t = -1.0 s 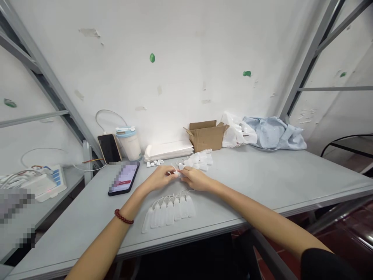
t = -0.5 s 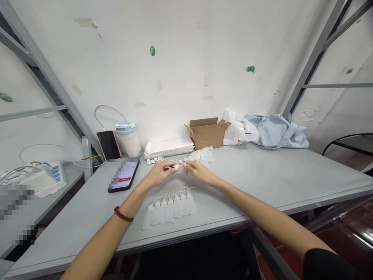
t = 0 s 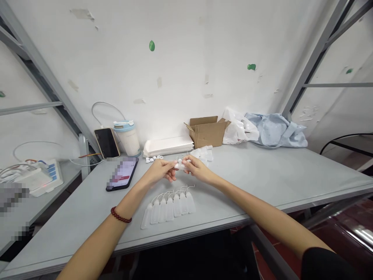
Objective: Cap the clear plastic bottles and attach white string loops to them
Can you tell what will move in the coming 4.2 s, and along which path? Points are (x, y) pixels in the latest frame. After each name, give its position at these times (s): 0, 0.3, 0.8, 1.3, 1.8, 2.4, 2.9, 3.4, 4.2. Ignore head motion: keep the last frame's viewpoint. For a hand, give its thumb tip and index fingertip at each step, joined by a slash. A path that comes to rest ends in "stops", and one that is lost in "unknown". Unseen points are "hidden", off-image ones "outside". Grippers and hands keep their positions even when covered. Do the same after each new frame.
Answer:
clear plastic bottle: (182, 166) (183, 166) (183, 167) (186, 167) (182, 164) (184, 163) (184, 164) (190, 158) (190, 164)
small white bottle cap: (177, 166) (178, 166) (178, 168) (180, 166) (177, 164) (178, 165) (177, 163) (159, 158) hidden
left hand: (180, 161)/(177, 173) (182, 167)/(182, 171) (183, 165)/(179, 175) (183, 169)/(182, 169) (179, 160)/(178, 170) (181, 163)/(181, 172) (177, 165)/(179, 166) (157, 159)/(162, 156) (160, 162)/(164, 159)
right hand: (183, 161)/(183, 164) (184, 160)/(185, 164) (183, 161)/(185, 164) (184, 160)/(187, 164) (184, 163)/(185, 162) (188, 158)/(189, 165) (186, 160)/(186, 162) (190, 158)/(192, 156) (188, 168)/(191, 170)

